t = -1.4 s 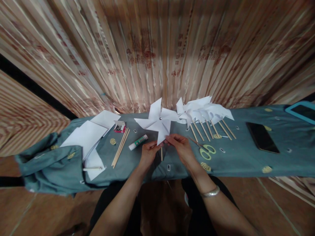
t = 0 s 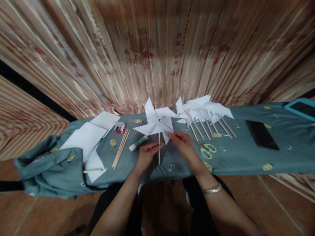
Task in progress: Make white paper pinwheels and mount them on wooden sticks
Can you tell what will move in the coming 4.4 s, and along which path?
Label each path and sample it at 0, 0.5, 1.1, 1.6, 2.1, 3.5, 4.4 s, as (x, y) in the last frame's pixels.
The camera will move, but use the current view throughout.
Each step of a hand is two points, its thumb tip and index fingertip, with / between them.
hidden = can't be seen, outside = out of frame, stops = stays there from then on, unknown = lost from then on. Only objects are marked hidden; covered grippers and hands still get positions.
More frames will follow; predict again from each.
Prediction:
white paper pinwheel on a wooden stick: (159, 123) (162, 124) (164, 128) (159, 124) (159, 124) (162, 127) (158, 125)
left hand: (163, 146)/(162, 143) (164, 147)/(164, 144) (163, 153)/(163, 150) (163, 148)/(161, 145) (164, 147)/(163, 144) (162, 151)/(162, 147) (164, 148)/(162, 145)
right hand: (168, 134)/(171, 142) (161, 137)/(163, 144) (181, 127)/(180, 128) (171, 133)/(172, 138) (164, 137)/(165, 143) (178, 130)/(177, 132) (167, 137)/(168, 142)

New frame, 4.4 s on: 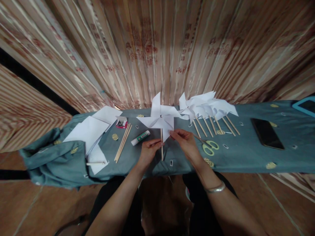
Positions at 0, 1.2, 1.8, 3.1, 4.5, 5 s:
white paper pinwheel on a wooden stick: (161, 119) (165, 122) (161, 120) (161, 121) (183, 110) (184, 111)
right hand: (169, 132)/(170, 137) (182, 123)/(180, 125) (174, 129)/(174, 132) (161, 140)/(161, 140) (186, 121)/(187, 123) (187, 120)/(190, 122)

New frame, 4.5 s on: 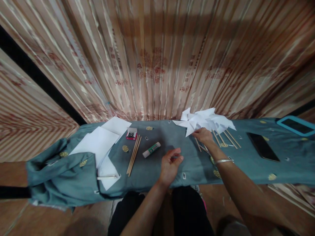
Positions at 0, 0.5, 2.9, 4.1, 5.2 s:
white square paper sheet: (96, 144) (96, 144) (139, 132) (171, 156) (175, 164)
left hand: (182, 157)/(181, 150) (181, 157)/(180, 151) (158, 166)/(161, 157) (170, 173)/(173, 170) (171, 179)/(173, 180)
right hand: (193, 134)/(194, 135) (194, 133)/(197, 135) (158, 130)/(160, 135) (193, 160)/(187, 156) (186, 171)/(183, 167)

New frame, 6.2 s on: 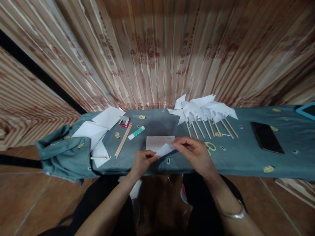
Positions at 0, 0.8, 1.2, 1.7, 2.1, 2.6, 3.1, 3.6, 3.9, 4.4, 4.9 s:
white square paper sheet: (154, 142) (162, 151) (162, 151) (161, 152) (161, 152) (161, 147) (156, 148) stops
white square paper sheet: (165, 149) (135, 128) (75, 122) (94, 133) (96, 133) stops
left hand: (161, 156)/(158, 160) (122, 129)/(117, 127) (65, 127)/(63, 126) (98, 145)/(102, 143) (108, 143)/(107, 137) (156, 172)/(160, 159) (150, 167)/(154, 156) (147, 169)/(151, 159) (147, 170)/(151, 159) (147, 170)/(152, 160) (150, 169)/(155, 158)
right hand: outside/(179, 212) (176, 158)/(176, 138) (179, 163)/(171, 150) (177, 162)/(170, 151) (179, 163)/(170, 151) (171, 154)/(169, 154) (158, 140)/(156, 141) (155, 139)/(153, 140) stops

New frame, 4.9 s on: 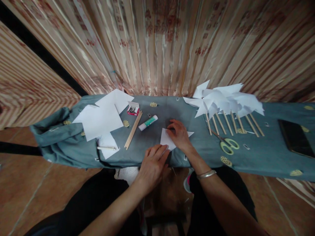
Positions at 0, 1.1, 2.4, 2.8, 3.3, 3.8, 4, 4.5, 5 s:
white square paper sheet: (168, 139) (171, 137) (171, 141) (172, 141) (179, 139) (179, 139) (182, 141) (179, 148) (181, 151)
left hand: (165, 163)/(171, 152) (180, 164)/(177, 148) (153, 174)/(160, 161) (161, 159)/(162, 143) (160, 149)/(165, 134) (174, 149)/(182, 143) (168, 149)/(179, 148) (165, 160)/(171, 155) (169, 163)/(174, 161)
right hand: (168, 130)/(167, 129) (178, 141)/(181, 130) (193, 132)/(191, 125) (184, 141)/(184, 134) (190, 141)/(191, 142) (183, 154)/(179, 151) (194, 143)/(185, 146) (196, 158)/(186, 152) (198, 156)/(190, 155)

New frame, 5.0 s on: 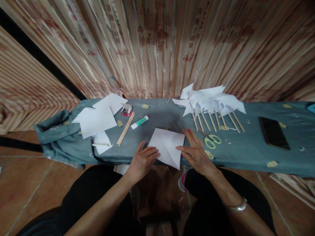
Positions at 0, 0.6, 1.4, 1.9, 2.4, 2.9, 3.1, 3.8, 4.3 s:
white square paper sheet: (167, 146) (161, 143) (161, 140) (161, 139) (160, 139) (162, 139) (162, 139) (163, 140) (163, 142)
left hand: (155, 157)/(160, 156) (152, 153)/(152, 156) (166, 165)/(166, 148) (165, 164)/(166, 148) (164, 164)/(166, 148) (163, 165)/(165, 147) (163, 165)/(165, 148) (162, 164)/(165, 148) (144, 168)/(149, 153)
right hand: (181, 150)/(176, 150) (173, 142)/(172, 144) (170, 137)/(170, 140) (170, 136)/(170, 140) (170, 137)/(170, 139) (167, 143)/(170, 132) (168, 146)/(172, 133) (169, 146)/(173, 134) (184, 140)/(184, 133)

